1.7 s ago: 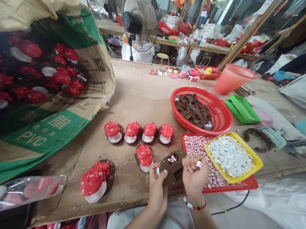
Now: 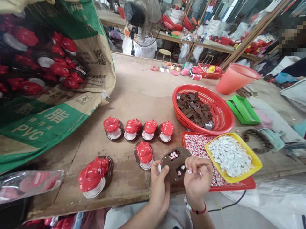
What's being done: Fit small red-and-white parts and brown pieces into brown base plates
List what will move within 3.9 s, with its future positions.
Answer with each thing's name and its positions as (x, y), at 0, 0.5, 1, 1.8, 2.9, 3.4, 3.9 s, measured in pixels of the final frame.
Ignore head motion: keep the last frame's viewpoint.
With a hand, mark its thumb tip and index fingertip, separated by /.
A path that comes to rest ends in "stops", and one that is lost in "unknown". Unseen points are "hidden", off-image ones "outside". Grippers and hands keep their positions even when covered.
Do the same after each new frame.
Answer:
red toy with brown base plate: (175, 166) (172, 163) (169, 169) (168, 174) hidden hidden (163, 171)
small white plastic piece: hidden hidden (218, 146) (173, 181) hidden hidden (166, 178)
small brown cover piece: hidden hidden hidden hidden hidden (185, 114) (185, 134)
left hand: (169, 165)/(160, 163) (163, 163)/(156, 162) (159, 168)/(155, 166) (161, 173)/(154, 170) unknown
right hand: (203, 164)/(198, 167) (210, 157)/(209, 156) (216, 147)/(216, 144) (177, 184)/(174, 189) (178, 115)/(177, 110) (182, 112)/(183, 114) (186, 132)/(181, 133)

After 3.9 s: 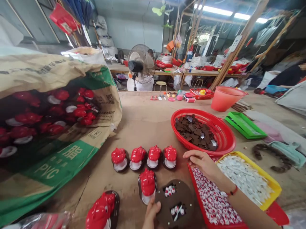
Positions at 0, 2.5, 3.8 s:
red toy with brown base plate: (174, 204) hidden (177, 216)
small white plastic piece: (178, 213) hidden (181, 227)
small brown cover piece: (188, 158) hidden (173, 204)
small brown cover piece: hidden (193, 141) (192, 194)
right hand: (189, 157)/(184, 158) (191, 141)/(192, 140) (187, 202)/(190, 197)

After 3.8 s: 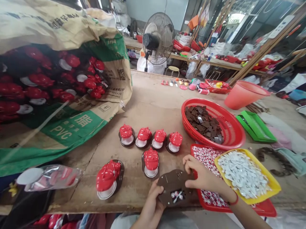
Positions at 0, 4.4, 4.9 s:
right hand: (187, 179)/(191, 176) (199, 164)/(201, 170) (224, 151)/(224, 159)

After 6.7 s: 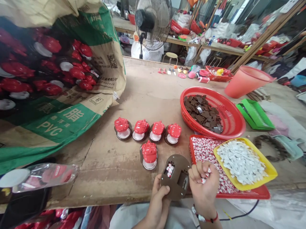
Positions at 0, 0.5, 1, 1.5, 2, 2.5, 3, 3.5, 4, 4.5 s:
handful of small red-and-white parts: (205, 176) (219, 181) (207, 181) (174, 175) (190, 181) (183, 179) (183, 179) (179, 174) (178, 175) (178, 178)
left hand: (170, 187)/(164, 176) (173, 188)/(167, 181) (175, 189)/(168, 182) (175, 193)/(169, 184) (171, 186)/(165, 181) (171, 186)/(166, 180) (172, 187)/(166, 179) (168, 180)/(163, 175) (168, 181)/(163, 175) (166, 185)/(162, 179)
right hand: (208, 161)/(206, 174) (220, 167)/(217, 180) (210, 169)/(205, 178) (173, 180)/(171, 179) (188, 179)/(186, 179) (190, 178)/(183, 173) (185, 182)/(181, 175) (202, 157)/(200, 158) (226, 149)/(223, 149) (188, 174)/(186, 178)

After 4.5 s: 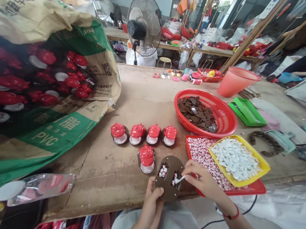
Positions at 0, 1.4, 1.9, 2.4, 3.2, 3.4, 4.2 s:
red toy with brown base plate: (170, 178) hidden hidden hidden (170, 187) (172, 187) (173, 192)
small white plastic piece: (180, 180) hidden hidden hidden (177, 189) (178, 190) hidden
small brown cover piece: hidden hidden (189, 116) (192, 143) (169, 182) (171, 183) (177, 193)
right hand: (184, 175)/(182, 179) (189, 117)/(191, 114) (186, 115)/(189, 116) (192, 142)/(188, 131) (172, 177)/(170, 172) (174, 178)/(171, 174) (178, 185)/(171, 178)

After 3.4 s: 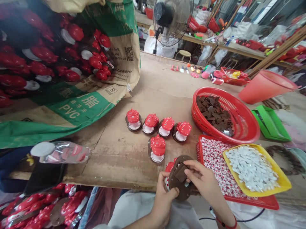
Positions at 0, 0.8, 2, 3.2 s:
red toy with brown base plate: (182, 177) (183, 182) (203, 181) (182, 173)
small white plastic piece: (188, 181) hidden (208, 189) (189, 174)
small brown cover piece: (181, 173) (187, 184) hidden hidden
left hand: (178, 190)/(172, 179) (179, 186)/(171, 181) (196, 177)/(187, 174) (172, 169)/(167, 170)
right hand: (186, 169)/(182, 165) (189, 176)/(182, 168) outside (200, 165)/(192, 161)

